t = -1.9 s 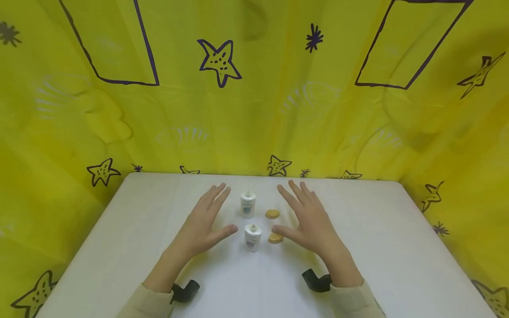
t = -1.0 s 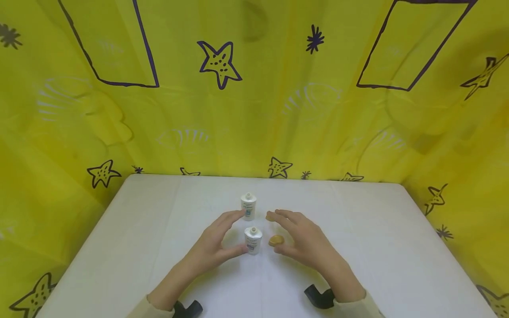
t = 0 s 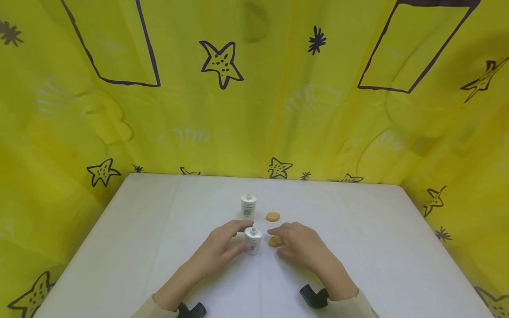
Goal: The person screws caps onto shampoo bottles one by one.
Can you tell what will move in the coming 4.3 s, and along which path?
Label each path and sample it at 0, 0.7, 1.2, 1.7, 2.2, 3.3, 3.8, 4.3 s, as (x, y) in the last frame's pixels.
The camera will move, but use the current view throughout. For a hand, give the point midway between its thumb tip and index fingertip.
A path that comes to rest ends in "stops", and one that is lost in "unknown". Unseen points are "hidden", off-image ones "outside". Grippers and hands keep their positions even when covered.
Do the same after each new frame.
white shampoo bottle with purple label: (252, 241) (253, 240) (250, 225) (249, 235) stops
gold bottle cap: (275, 241) (274, 233) (272, 211) (261, 223) (259, 225) (257, 222) (258, 228) (256, 224)
left hand: (255, 236) (256, 238) (256, 223) (257, 231) stops
right hand: (278, 243) (275, 233) (277, 213) (265, 225) (263, 227) (265, 232) (264, 236) (264, 230)

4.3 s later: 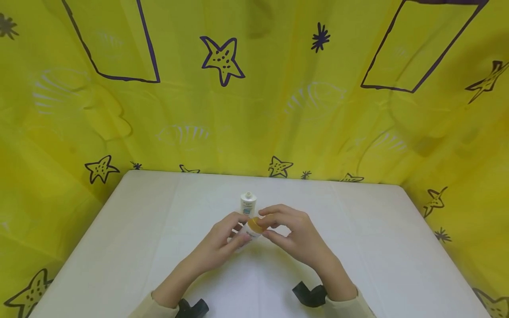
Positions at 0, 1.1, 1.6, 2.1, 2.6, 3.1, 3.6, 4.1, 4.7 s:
white shampoo bottle with purple label: (249, 232) (249, 235) (248, 234) (249, 234) (248, 235) (248, 235) (248, 238) (246, 245) (249, 239)
gold bottle cap: (256, 224) (258, 229) (257, 225) (258, 231) (260, 231) (258, 228) (259, 232) (260, 238) (262, 235)
left hand: (256, 231) (258, 233) (256, 231) (257, 233) (259, 234) (257, 232) (257, 236) (259, 241) (261, 238)
right hand: (264, 230) (262, 235) (262, 232) (261, 235) (260, 235) (261, 232) (262, 238) (262, 244) (263, 242)

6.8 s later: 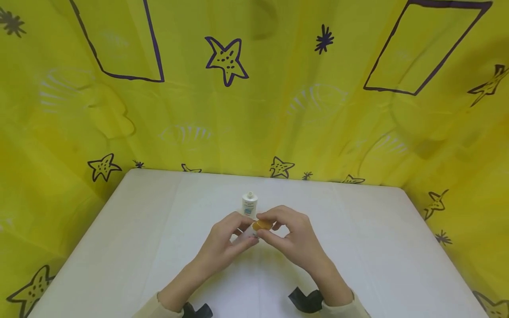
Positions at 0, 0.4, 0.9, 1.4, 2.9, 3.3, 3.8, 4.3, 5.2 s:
white shampoo bottle with purple label: (249, 235) (248, 234) (250, 232) (254, 243) stops
gold bottle cap: hidden hidden hidden hidden (274, 215) (274, 215) (273, 216) (272, 204) (269, 200)
left hand: (261, 234) (259, 233) (259, 229) (259, 238) (244, 203) (250, 202) (253, 205) (245, 201) (252, 211)
right hand: (261, 226) (261, 226) (262, 226) (263, 238) (276, 217) (275, 217) (276, 218) (274, 205) (274, 201)

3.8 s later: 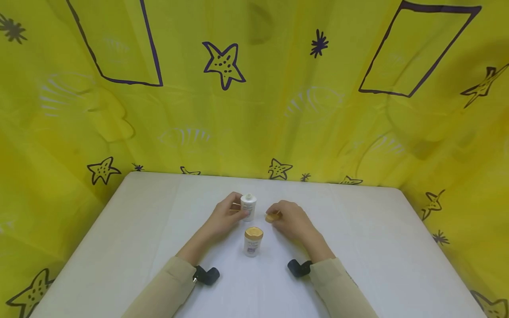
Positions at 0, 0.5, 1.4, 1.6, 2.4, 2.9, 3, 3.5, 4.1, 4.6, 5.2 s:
gold bottle cap: (271, 217) (270, 206) (267, 201) (265, 203) (262, 205) stops
right hand: (274, 220) (273, 207) (271, 202) (269, 203) (267, 207) (267, 208) (269, 208) (267, 209) stops

